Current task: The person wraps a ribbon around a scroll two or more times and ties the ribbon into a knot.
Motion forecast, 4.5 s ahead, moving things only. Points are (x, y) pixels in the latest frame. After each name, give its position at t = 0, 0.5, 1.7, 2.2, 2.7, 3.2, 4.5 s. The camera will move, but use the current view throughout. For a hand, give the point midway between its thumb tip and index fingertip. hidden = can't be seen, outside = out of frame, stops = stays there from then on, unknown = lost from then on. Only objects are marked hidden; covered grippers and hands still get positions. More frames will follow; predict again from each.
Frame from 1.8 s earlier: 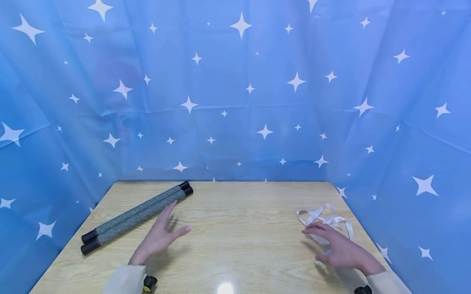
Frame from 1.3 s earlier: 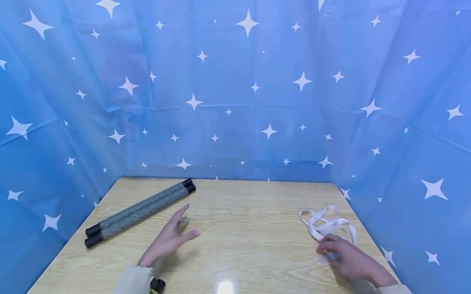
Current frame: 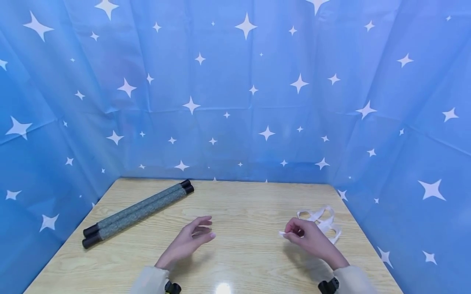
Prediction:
white ribbon: (321, 224) (316, 228) (304, 235) (297, 232) (274, 239) (271, 237) (264, 226)
left hand: (217, 226) (236, 235) (251, 251) (241, 244) (228, 235) (219, 231) (175, 220)
right hand: (291, 235) (272, 237) (253, 255) (269, 251) (285, 245) (291, 240) (315, 233)

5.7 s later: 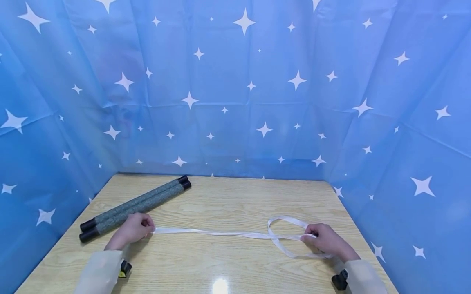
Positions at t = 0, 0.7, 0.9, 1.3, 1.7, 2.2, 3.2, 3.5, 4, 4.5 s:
green rolled scroll with black ends: (136, 207) (136, 207) (136, 207) (136, 207) (137, 208) (136, 208) (155, 209) (174, 211) (203, 217) (224, 228)
left hand: (159, 229) (163, 203) (165, 197) (165, 195) (165, 197) (163, 197) (177, 187) (192, 186) (217, 189) (235, 205)

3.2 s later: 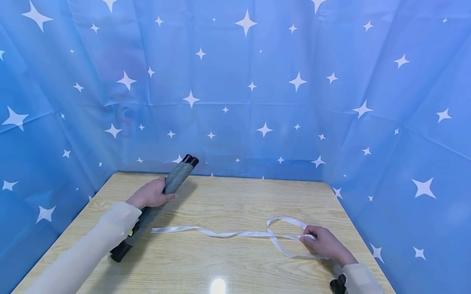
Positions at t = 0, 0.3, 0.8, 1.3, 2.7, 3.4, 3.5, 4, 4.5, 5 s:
green rolled scroll with black ends: (155, 207) (174, 210) (203, 216) (224, 228) (231, 238) stops
left hand: (178, 186) (192, 185) (217, 188) (235, 205) (241, 219) (231, 208) (226, 209) (202, 221) (195, 229) (192, 224)

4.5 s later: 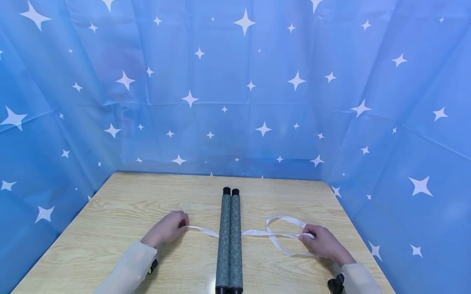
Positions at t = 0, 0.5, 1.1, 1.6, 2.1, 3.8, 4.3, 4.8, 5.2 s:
white ribbon: (253, 233) (253, 235) (252, 235) (252, 234) (250, 234) (244, 233) stops
left hand: (194, 229) (191, 223) (178, 215) (157, 210) (135, 206) (82, 226) (109, 209) (160, 213) (188, 230)
right hand: (307, 239) (307, 237) (318, 234) (328, 227) (341, 221) (347, 230) (337, 218) (313, 219) (302, 226)

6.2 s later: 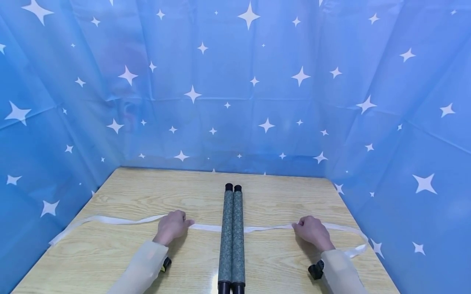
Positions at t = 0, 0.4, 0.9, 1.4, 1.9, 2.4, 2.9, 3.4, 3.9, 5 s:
white ribbon: (247, 229) (246, 230) (247, 229) (247, 229) (247, 228) (240, 205) (241, 206) (240, 209) (240, 215) (243, 222)
left hand: (194, 225) (194, 220) (203, 208) (215, 200) (231, 200) (245, 208) (249, 214) (245, 215) (238, 210) (239, 200)
right hand: (305, 229) (302, 226) (294, 209) (281, 201) (261, 197) (248, 201) (243, 207) (244, 218) (261, 212) (258, 238)

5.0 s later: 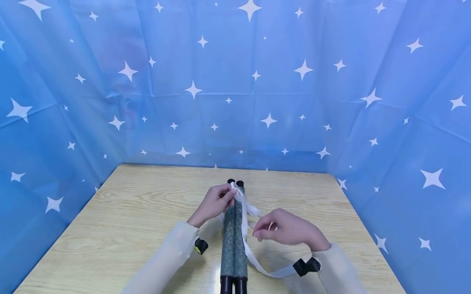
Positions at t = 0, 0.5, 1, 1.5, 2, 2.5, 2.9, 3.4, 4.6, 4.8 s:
white ribbon: (245, 218) (247, 215) (246, 217) (245, 209) (245, 209) (242, 208) (239, 205) (239, 203) (236, 213) (235, 216)
left hand: (241, 196) (242, 198) (242, 200) (242, 202) (241, 200) (235, 194) (225, 188) (201, 180) (159, 192) (157, 196)
right hand: (260, 234) (250, 204) (250, 216) (250, 208) (255, 209) (258, 210) (279, 200) (296, 197) (323, 210) (326, 212)

